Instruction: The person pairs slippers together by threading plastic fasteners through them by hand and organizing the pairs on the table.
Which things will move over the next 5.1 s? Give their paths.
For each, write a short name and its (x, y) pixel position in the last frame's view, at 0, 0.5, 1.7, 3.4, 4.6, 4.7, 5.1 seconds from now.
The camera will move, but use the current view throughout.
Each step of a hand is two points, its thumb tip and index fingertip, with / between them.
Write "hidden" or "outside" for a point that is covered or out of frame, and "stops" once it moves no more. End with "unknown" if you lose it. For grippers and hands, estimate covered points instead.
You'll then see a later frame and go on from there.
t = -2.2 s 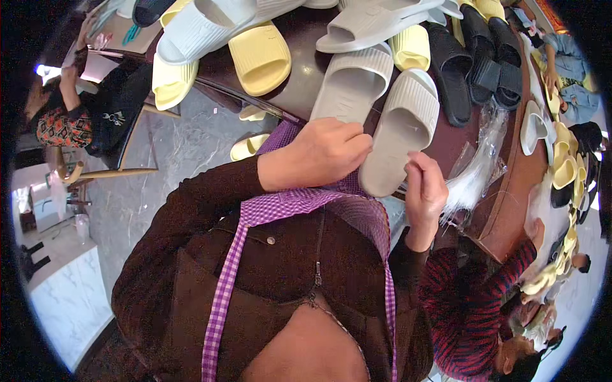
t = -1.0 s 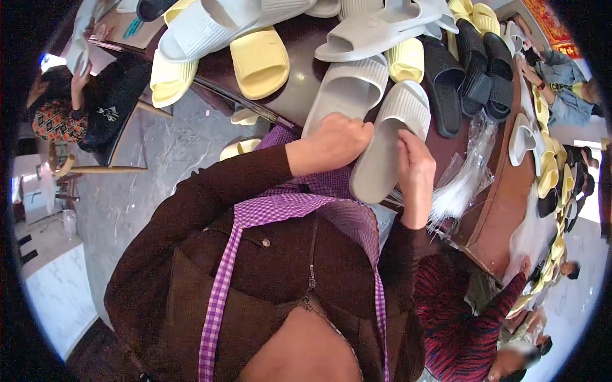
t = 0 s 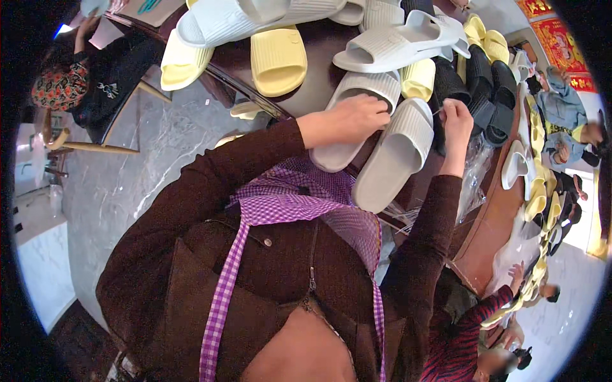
light gray slipper: (356, 115) (353, 124) (351, 126) (358, 140) stops
light gray slipper: (394, 155) (394, 155) (394, 155) (390, 171) stops
thin plastic fastener: (432, 114) (402, 97) (389, 91) (422, 117) stops
left hand: (377, 127)/(376, 123) (379, 126)/(379, 121) (370, 136)/(374, 130) (424, 110)/(422, 115) (423, 112)/(421, 116) stops
right hand: (445, 101)/(441, 106) (407, 81)/(402, 83) (394, 91)/(389, 90) (425, 120)/(423, 116) stops

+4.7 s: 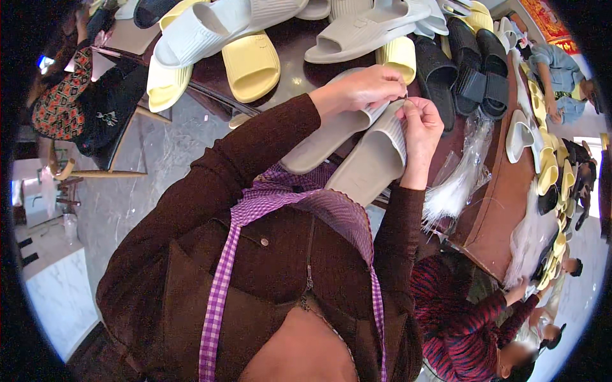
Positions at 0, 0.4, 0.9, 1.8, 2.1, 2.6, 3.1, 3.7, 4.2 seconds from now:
light gray slipper: (330, 132) (331, 130) (331, 131) (346, 123) (465, 150) (532, 171) stops
light gray slipper: (373, 159) (374, 157) (375, 158) (399, 135) (495, 158) (531, 203) stops
light gray slipper: (350, 37) (350, 37) (350, 37) (350, 37) (354, 39) (347, 45) (344, 93) (320, 96) (345, 98)
light gray slipper: (402, 15) (402, 15) (402, 15) (402, 15) (396, 13) (402, 17) (442, 101) (444, 170) (409, 134)
left hand: (404, 92)/(404, 97) (405, 96)/(403, 99) (405, 97)/(406, 96) (316, 65)/(316, 60) (316, 57)/(324, 66) (310, 64)/(315, 56) (295, 87)/(306, 77) (315, 17)/(327, 8) (370, 40)/(371, 27)
right hand: (408, 101)/(405, 100) (408, 103)/(406, 101) (412, 101)/(411, 99) (388, 133)/(394, 138) (495, 164)/(502, 158) (501, 128)/(498, 119) (486, 135)/(476, 121) (497, 151)/(487, 139) (478, 136)/(479, 128)

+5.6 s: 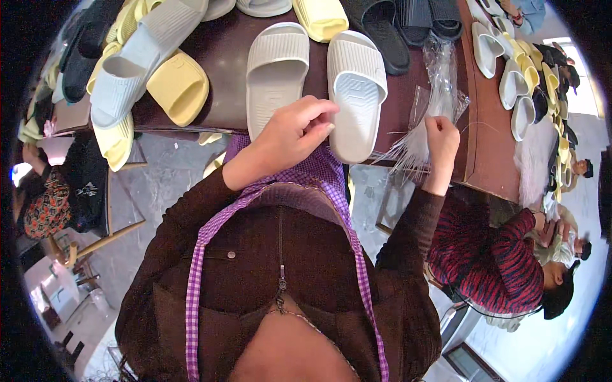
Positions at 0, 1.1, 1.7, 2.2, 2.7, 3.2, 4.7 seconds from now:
thin plastic fastener: hidden (415, 165) (326, 98) (356, 122) (340, 168) (333, 148) (359, 62)
bag of white plastic fasteners: (435, 110) (437, 107) (430, 109) (375, 94) stops
left hand: (329, 127)/(334, 111) (405, 160)/(407, 155) (322, 103)/(325, 105) (340, 126)/(336, 122) (297, 179)/(299, 171) (303, 153)/(296, 150) (317, 90)/(313, 90)
right hand: (430, 116)/(431, 121) (428, 179)/(422, 181) (433, 107)/(436, 97) (375, 119)/(369, 110) (380, 166)/(379, 164) (366, 145)/(364, 143) (382, 42)/(386, 46)

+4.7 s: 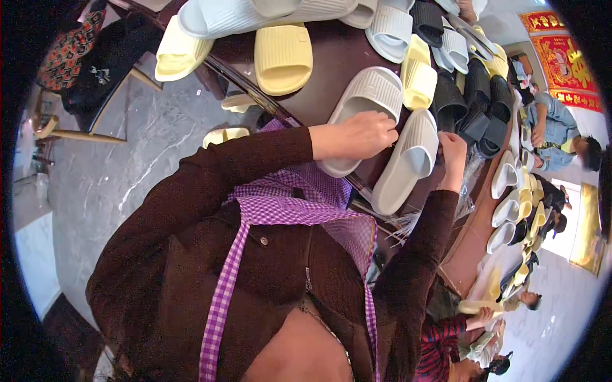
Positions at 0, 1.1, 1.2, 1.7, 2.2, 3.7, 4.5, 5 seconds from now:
light gray slipper: (361, 113) (361, 113) (361, 113) (361, 113) (351, 139) stops
light gray slipper: (407, 160) (407, 160) (407, 160) (407, 160) (393, 165) (386, 166) stops
thin plastic fastener: (419, 138) (412, 96) (401, 84) (421, 106) (430, 105) (425, 107) stops
left hand: (385, 143)/(382, 141) (386, 142)/(384, 139) (387, 143)/(385, 140) (402, 137)/(406, 132) (425, 105)/(423, 108) stops
right hand: (439, 131)/(439, 134) (420, 89)/(417, 83) (409, 82)/(405, 77) (432, 93)/(430, 90) (438, 105)/(439, 102) (424, 112)/(422, 113) stops

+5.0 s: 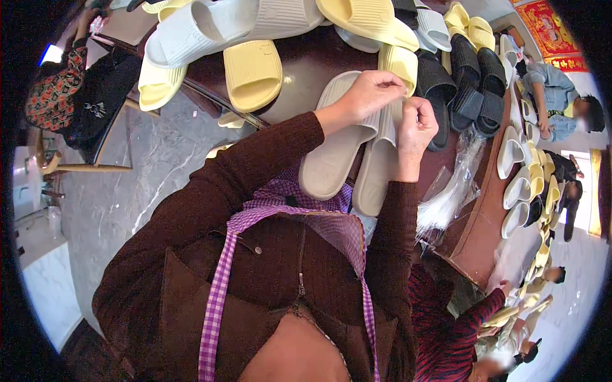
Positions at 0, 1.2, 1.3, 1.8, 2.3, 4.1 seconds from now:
light gray slipper: (335, 139) (337, 139) (338, 139) (337, 132) (495, 169) hidden
light gray slipper: (378, 162) (377, 165) (378, 165) (388, 145) (516, 174) hidden
light gray slipper: (197, 31) (197, 31) (197, 31) (197, 31) (197, 31) (218, 11)
light gray slipper: (274, 15) (274, 15) (274, 15) (274, 15) (274, 15) (305, 44)
left hand: (403, 92)/(405, 93) (402, 97)/(403, 99) (401, 94)/(404, 93) (323, 101)/(329, 85) (256, 116)/(258, 100) (172, 13)/(187, 14)
right hand: (408, 102)/(405, 103) (408, 101)/(404, 103) (412, 98)/(410, 99) (367, 137)/(375, 144) (518, 194)/(519, 192) (355, 80)/(344, 72)

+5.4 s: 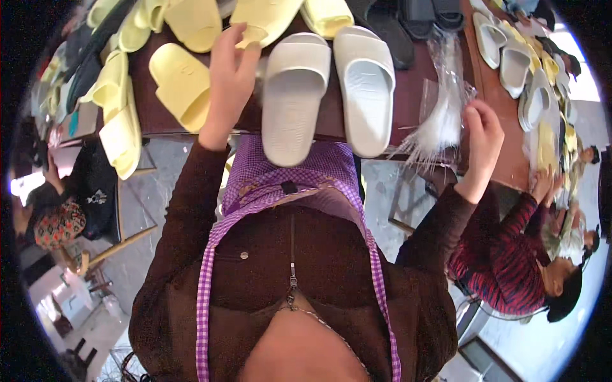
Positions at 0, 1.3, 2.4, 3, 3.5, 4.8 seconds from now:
thin plastic fastener: hidden (476, 202) (438, 170) (358, 162) (360, 157) (368, 54)
left hand: (257, 48)/(246, 28) (428, 170)/(448, 152) (419, 180)/(419, 176) (336, 189)/(335, 181) (331, 178)/(326, 174) (340, 97)/(331, 94)
right hand: (470, 108)/(469, 102) (481, 217)/(480, 219) (468, 186)/(451, 171) (378, 150)/(380, 163) (375, 151)/(379, 162) (384, 30)/(394, 41)

